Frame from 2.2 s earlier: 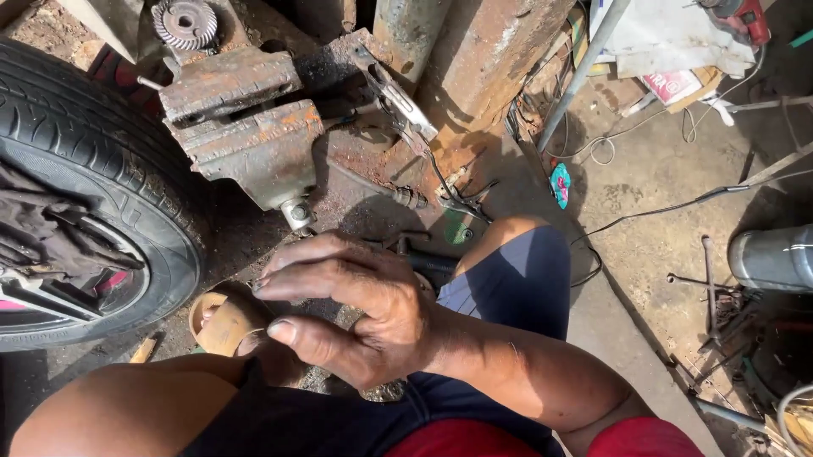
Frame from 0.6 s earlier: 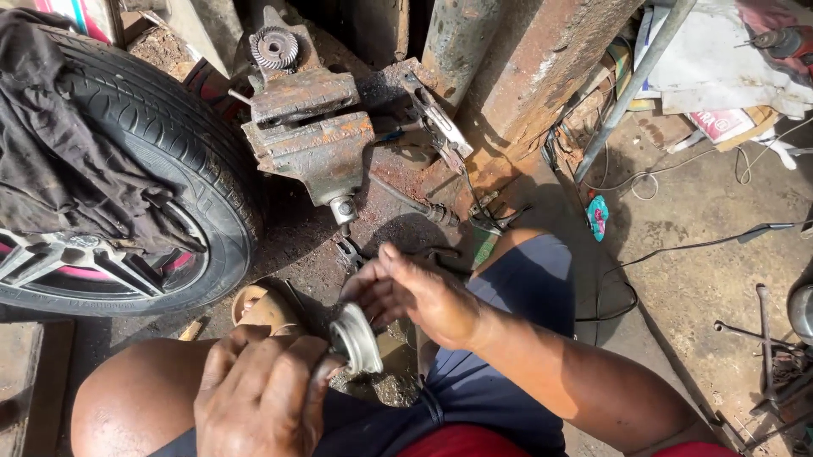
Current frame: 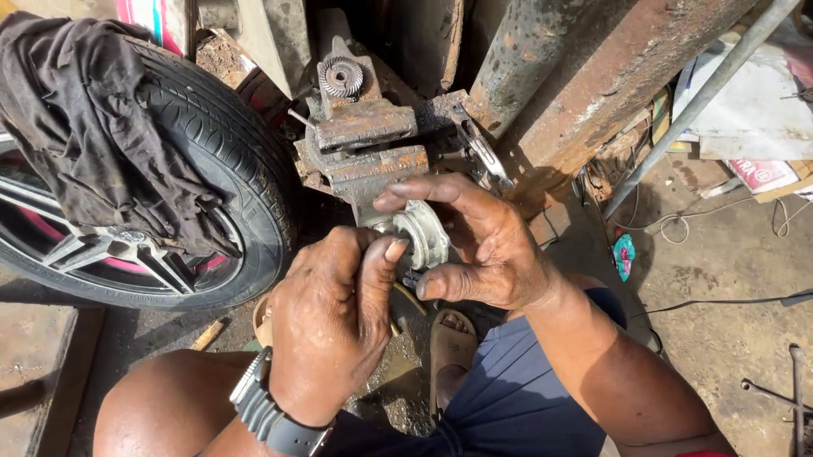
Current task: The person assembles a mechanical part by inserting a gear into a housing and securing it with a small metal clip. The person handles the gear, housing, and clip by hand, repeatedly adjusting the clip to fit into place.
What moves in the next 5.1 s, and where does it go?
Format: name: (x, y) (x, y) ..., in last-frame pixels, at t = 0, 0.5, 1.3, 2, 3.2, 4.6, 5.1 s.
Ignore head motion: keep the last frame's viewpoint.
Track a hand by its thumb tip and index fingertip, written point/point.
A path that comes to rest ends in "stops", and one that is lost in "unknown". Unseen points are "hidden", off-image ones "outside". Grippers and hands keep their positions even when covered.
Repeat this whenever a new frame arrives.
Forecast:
silver bearing housing with spindle: (420, 235) (478, 134) (450, 213) (435, 224) (445, 207) (449, 199) (442, 198)
left hand: (388, 247)/(370, 272) (329, 118)/(329, 110) (417, 204)/(439, 211) (425, 219)/(438, 224) (429, 228)/(462, 264) (431, 226)/(453, 212) (413, 205)/(427, 222)
right hand: (429, 289)/(406, 183) (457, 165)/(492, 86) (426, 261)/(439, 167) (408, 266)/(414, 178) (415, 232)/(424, 175) (423, 222)/(441, 169) (426, 235)/(449, 164)

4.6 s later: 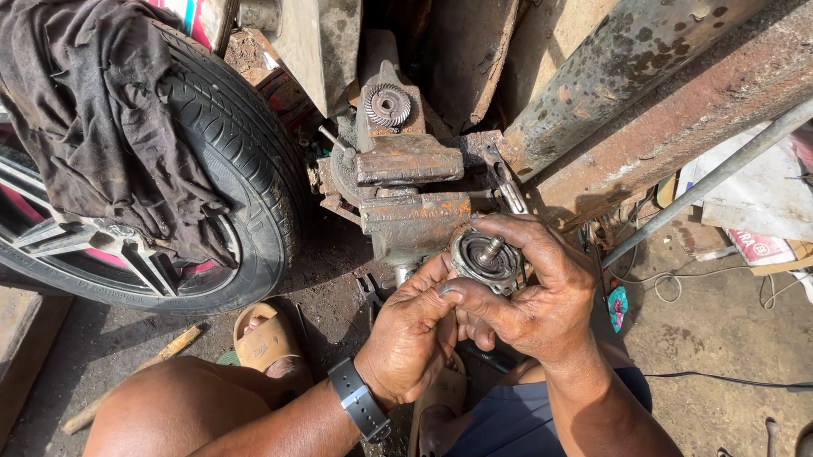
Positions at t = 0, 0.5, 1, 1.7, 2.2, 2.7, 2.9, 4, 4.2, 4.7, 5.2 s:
silver bearing housing with spindle: (485, 258) (480, 257) (463, 273) (402, 254) (161, 143) (195, 143) (226, 146) (384, 206) (378, 202) (372, 204) (367, 207)
round steel bevel gear: (387, 105) (387, 105) (387, 105) (387, 105) (387, 105) (388, 99) (404, 71) (450, 236) (466, 229) (462, 236) (455, 233)
left hand: (462, 284)/(484, 269) (447, 259)/(457, 279) (432, 248)/(439, 281) (360, 221)/(382, 240) (103, 124)/(141, 132) (143, 120)/(173, 138) (174, 120)/(199, 136) (346, 174)/(360, 197) (339, 172)/(357, 193) (333, 171)/(356, 195) (326, 172)/(347, 192)
right hand: (456, 280)/(483, 224) (457, 295)/(492, 221) (469, 313)/(492, 266) (446, 284)/(468, 255) (419, 104)/(403, 73) (407, 116)/(385, 64) (417, 91)/(412, 36) (460, 277)/(472, 205) (479, 269)/(484, 192) (474, 276)/(480, 204) (460, 269)/(483, 192)

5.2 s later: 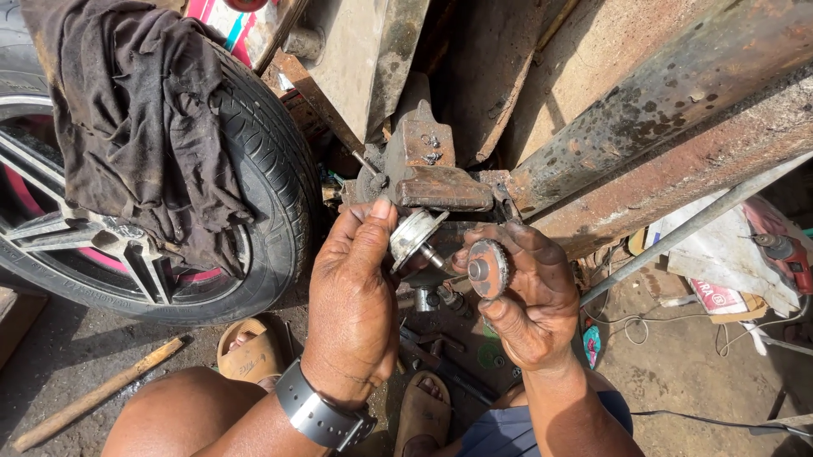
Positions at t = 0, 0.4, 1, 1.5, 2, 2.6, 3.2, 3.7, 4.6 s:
silver bearing housing with spindle: (415, 239) (419, 236) (439, 246) (448, 248) (452, 262) (454, 270) (465, 265) (458, 268) (466, 281)
round steel bevel gear: (486, 269) (479, 272) (464, 271) (471, 269) (464, 275) (466, 281) (480, 275) (471, 277) (475, 287)
left hand: (381, 204)/(397, 224) (387, 209)/(402, 220) (407, 215)/(416, 240) (415, 224)/(436, 221) (428, 236)/(439, 241) (433, 240)/(443, 247) (432, 244)/(447, 247) (432, 243)/(443, 262) (450, 257)/(473, 264)
right hand: (491, 302)/(516, 234) (472, 304)/(547, 247) (455, 299)/(507, 253) (466, 292)/(501, 247) (455, 307)/(497, 255) (461, 312)/(495, 260) (470, 306)/(505, 257) (465, 309)/(501, 261) (478, 323)/(528, 264)

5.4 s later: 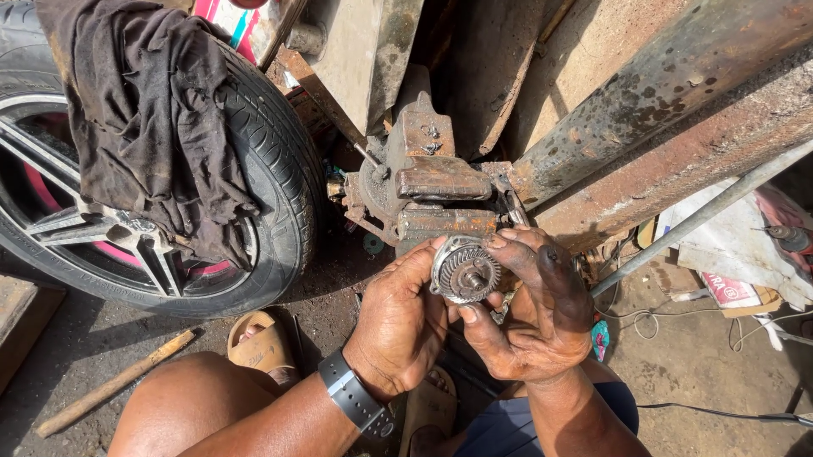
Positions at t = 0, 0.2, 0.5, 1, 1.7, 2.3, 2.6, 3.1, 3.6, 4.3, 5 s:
silver bearing housing with spindle: (462, 269) (464, 268) (478, 261) (495, 245) (500, 257) (493, 281) (488, 289) (486, 297) (491, 299) (466, 266) (443, 252)
round steel bevel gear: (469, 273) (471, 272) (491, 264) (509, 233) (519, 243) (505, 277) (497, 288) (497, 294) (501, 293) (467, 257) (446, 245)
left hand: (447, 247)/(465, 247) (444, 244)/(452, 248) (449, 247)/(466, 249) (480, 266)/(486, 268) (492, 286)/(491, 275) (487, 294)/(488, 277) (488, 292)/(484, 284) (488, 303)/(480, 301) (493, 317)/(482, 310) (478, 286)/(481, 274) (464, 271)/(462, 256)
right hand: (475, 306)/(548, 256) (478, 308)/(555, 263) (500, 300)/(566, 246) (541, 258)/(545, 194) (554, 264)/(546, 199) (534, 308)/(532, 234) (530, 320)/(529, 256) (532, 325)/(530, 297) (531, 323)/(527, 303) (579, 240)/(565, 223) (492, 249)/(475, 221)

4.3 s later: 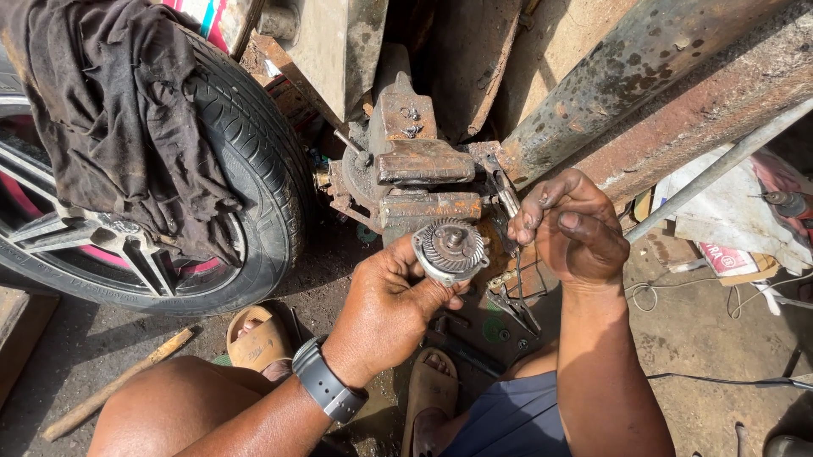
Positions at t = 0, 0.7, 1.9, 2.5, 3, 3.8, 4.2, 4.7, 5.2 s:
silver bearing housing with spindle: (450, 254) (425, 241) (463, 283) (471, 282) (475, 277) (432, 242) (383, 227) (315, 199) (276, 176)
round steel bevel gear: (451, 245) (428, 234) (473, 282) (479, 278) (488, 272) (509, 238) (439, 261) (367, 231) (330, 204)
left hand: (463, 274)/(466, 262) (447, 259)/(445, 245) (455, 285)/(438, 291) (458, 290)/(434, 295) (461, 293)/(441, 298) (454, 270)/(445, 241) (425, 245)/(421, 228) (359, 216)/(346, 191) (324, 190)/(304, 168)
right hand: (565, 222)/(551, 204) (479, 235)/(461, 207) (485, 322)/(512, 229) (493, 310)/(512, 219) (514, 304)/(534, 210) (521, 272)/(550, 187) (439, 292)/(475, 219) (475, 122)/(474, 118) (430, 118)/(423, 107)

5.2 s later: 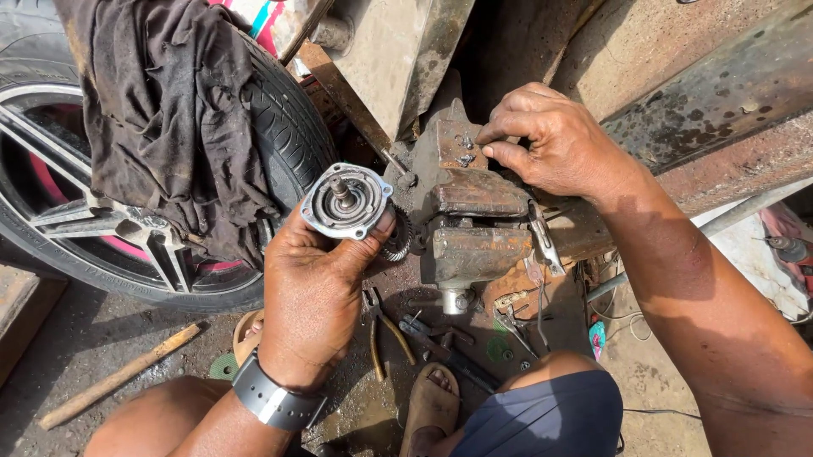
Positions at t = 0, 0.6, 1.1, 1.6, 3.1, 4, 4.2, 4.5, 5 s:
silver bearing housing with spindle: (346, 202) (352, 201) (353, 201) (353, 203) (354, 202) (361, 204) (362, 205) (363, 207) (386, 224)
round steel bevel gear: (396, 235) (397, 236) (397, 236) (396, 237) (397, 235) (401, 237) (402, 239) (404, 240) (430, 253)
small metal clip: hidden hidden hidden hidden hidden (469, 158) (474, 153) (517, 143) (594, 203)
left hand: (391, 220)/(373, 196) (394, 223)/(379, 199) (395, 225)/(380, 199) (395, 224)/(381, 202) (395, 224)/(381, 203) (401, 225)/(385, 200) (399, 225)/(384, 203) (402, 228)/(387, 204) (427, 246)/(413, 225)
right hand: (487, 149)/(480, 137) (475, 143)/(474, 136) (487, 140)/(472, 139) (472, 142)/(473, 140) (466, 149)/(462, 144) (475, 160)/(473, 152) (479, 154)/(478, 154) (528, 141)/(518, 140) (596, 210)/(608, 189)

